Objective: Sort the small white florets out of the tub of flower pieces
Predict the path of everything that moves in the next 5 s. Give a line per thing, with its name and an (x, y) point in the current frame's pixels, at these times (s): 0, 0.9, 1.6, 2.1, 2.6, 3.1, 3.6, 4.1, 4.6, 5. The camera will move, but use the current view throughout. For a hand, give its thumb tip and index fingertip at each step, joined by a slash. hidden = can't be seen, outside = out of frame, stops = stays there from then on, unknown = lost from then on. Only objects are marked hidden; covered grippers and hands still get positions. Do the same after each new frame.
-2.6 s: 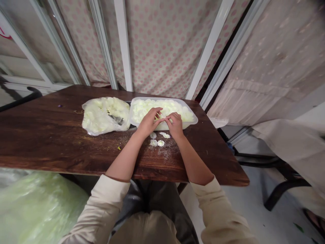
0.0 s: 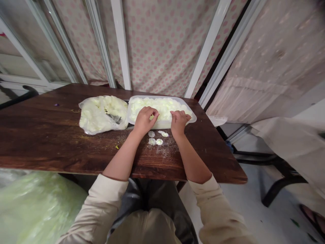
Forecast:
left hand: (158, 114)/(158, 116) (157, 114)/(157, 114) (156, 115)/(158, 112) (158, 115)/(158, 112) (148, 109)/(147, 108) (152, 115)/(149, 112) (142, 106)/(141, 107) (145, 108)/(144, 113) (143, 107)/(141, 101) (170, 129)/(167, 130)
right hand: (171, 111)/(170, 117) (170, 112)/(170, 114) (169, 113)/(169, 112) (163, 112)/(164, 116) (174, 108)/(177, 118) (166, 113)/(169, 119) (175, 109)/(175, 111) (165, 127)/(165, 131) (171, 137)/(170, 135) (169, 134)/(171, 136)

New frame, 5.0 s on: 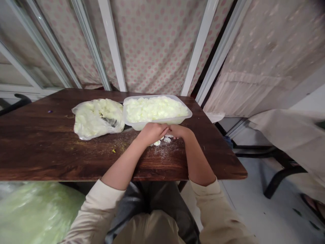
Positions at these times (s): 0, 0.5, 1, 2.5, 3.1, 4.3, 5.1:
small white floret: (167, 140) (167, 140) (166, 142) (166, 120) (187, 105) hidden hidden
left hand: (167, 129)/(164, 130) (156, 134)/(161, 132) (158, 134)/(158, 136) (161, 123)/(165, 121) (160, 125)/(164, 119) (150, 115)/(151, 113) (151, 119)/(147, 124)
right hand: (167, 134)/(169, 135) (165, 141)/(170, 139) (165, 143)/(169, 141) (160, 116)/(161, 118) (186, 105)/(185, 112) (178, 110)/(182, 108) (174, 112)/(175, 109)

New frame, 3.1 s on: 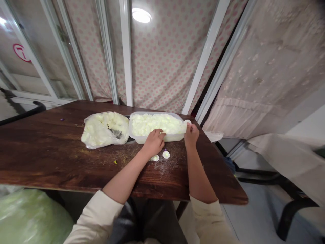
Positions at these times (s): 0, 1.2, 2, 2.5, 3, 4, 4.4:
clear plastic tub of flower pieces: (159, 126) (159, 126) (160, 126) (160, 125) (160, 126) (152, 126) (156, 129)
left hand: (162, 140)/(166, 135) (154, 130)/(156, 128) (155, 134)/(150, 138) (158, 134)/(160, 133) (159, 136)/(157, 127) (143, 133)/(148, 132) (140, 133)/(143, 134)
right hand: (187, 123)/(186, 130) (180, 128)/(183, 126) (176, 129)/(176, 126) (166, 132)/(166, 131) (169, 131)/(169, 129) (183, 127)/(179, 130) (198, 127)/(191, 130)

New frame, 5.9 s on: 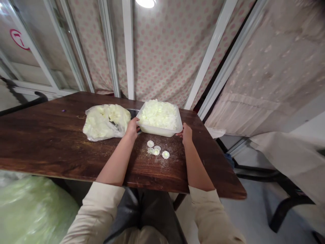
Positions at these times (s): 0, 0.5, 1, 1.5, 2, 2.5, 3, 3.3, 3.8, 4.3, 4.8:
small white floret: (166, 155) (166, 155) (167, 139) (162, 128) (162, 129) (164, 127) (163, 128) (163, 127) (162, 124) (165, 116) (164, 116)
left hand: (139, 120)/(139, 120) (164, 140)/(166, 139) (168, 140)/(166, 141) (162, 128)/(159, 132) (165, 123)/(160, 130) (166, 128)/(164, 133) (164, 124)/(162, 131) (163, 125)/(160, 130) (164, 118)/(161, 125) (165, 112)/(163, 117) (165, 116)/(165, 117)
right hand: (185, 125)/(181, 126) (183, 131)/(183, 130) (173, 140)/(174, 142) (160, 132)/(160, 136) (164, 128)/(165, 134) (165, 125)/(167, 131) (163, 125)/(161, 129) (162, 125)/(161, 130) (164, 119)/(162, 124) (165, 111)/(165, 114) (165, 112)/(164, 113)

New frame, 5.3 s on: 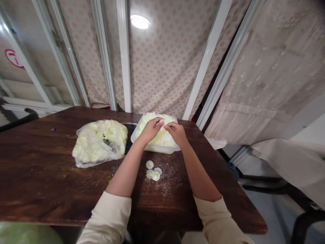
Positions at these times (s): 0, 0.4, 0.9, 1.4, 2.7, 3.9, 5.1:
small white floret: (164, 124) (169, 120) (181, 122) (177, 123) hidden hidden hidden
left hand: (164, 123)/(166, 124) (169, 123)/(173, 115) (180, 124)/(180, 127) (173, 123)/(171, 129) (166, 121)/(167, 112) (169, 125)/(163, 130) (164, 120)/(165, 116)
right hand: (165, 126)/(166, 127) (173, 121)/(172, 124) (183, 116)/(187, 127) (180, 117)/(181, 124) (172, 120)/(172, 124) (173, 119)/(174, 124) (162, 126)/(165, 131)

